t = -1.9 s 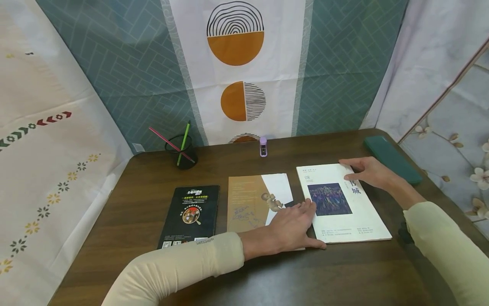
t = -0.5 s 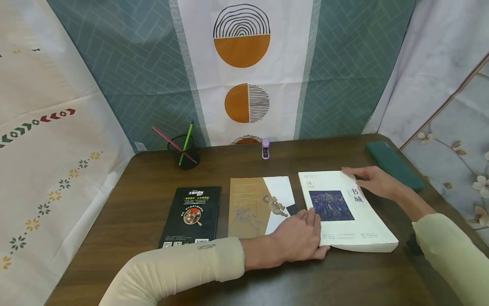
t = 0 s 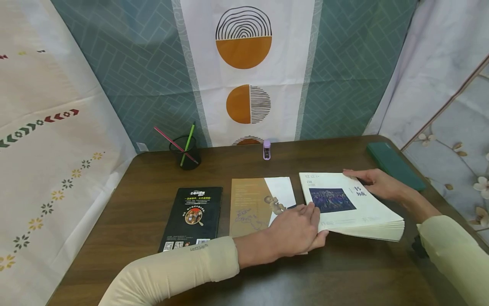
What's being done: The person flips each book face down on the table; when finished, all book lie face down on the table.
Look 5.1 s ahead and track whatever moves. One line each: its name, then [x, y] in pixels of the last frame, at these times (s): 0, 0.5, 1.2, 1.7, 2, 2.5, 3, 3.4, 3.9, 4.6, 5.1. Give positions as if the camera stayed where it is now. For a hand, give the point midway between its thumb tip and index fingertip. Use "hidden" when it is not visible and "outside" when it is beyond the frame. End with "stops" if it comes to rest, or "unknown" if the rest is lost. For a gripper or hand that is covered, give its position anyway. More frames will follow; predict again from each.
white and pale green magazine: [348, 202] [348, 197] [349, 194] [352, 188] [355, 179] [345, 163] [336, 159] [330, 161] [328, 171] [331, 190] [336, 199]
left hand: [320, 221] [317, 212] [315, 204] [310, 196] [304, 195] [303, 184] [295, 174] [289, 175] [285, 184] [291, 213] [306, 233]

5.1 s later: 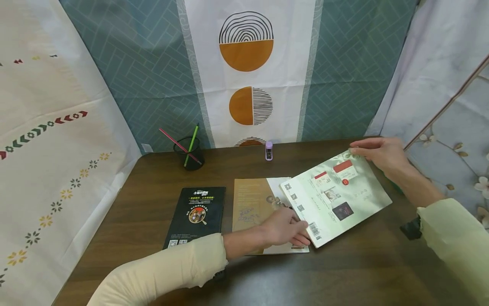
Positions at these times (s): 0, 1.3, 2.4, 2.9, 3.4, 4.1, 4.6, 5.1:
left hand: [307, 231] [327, 230] [331, 242] [314, 218] [303, 196] [296, 203] stops
right hand: [348, 147] [334, 150] [328, 159] [336, 157] [340, 172] [357, 192] [361, 192] [362, 192]

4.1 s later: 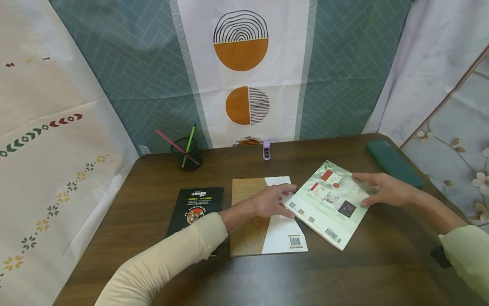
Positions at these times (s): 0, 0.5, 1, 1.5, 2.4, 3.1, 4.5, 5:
white and pale green magazine: [333, 202] [333, 202] [332, 202] [334, 203] [337, 206] [344, 209] stops
left hand: [294, 202] [295, 204] [296, 204] [299, 208] [304, 220] [313, 229] [314, 228] [257, 196]
right hand: [355, 190] [359, 190] [360, 190] [363, 187] [362, 187] [355, 183] [345, 177] [322, 174]

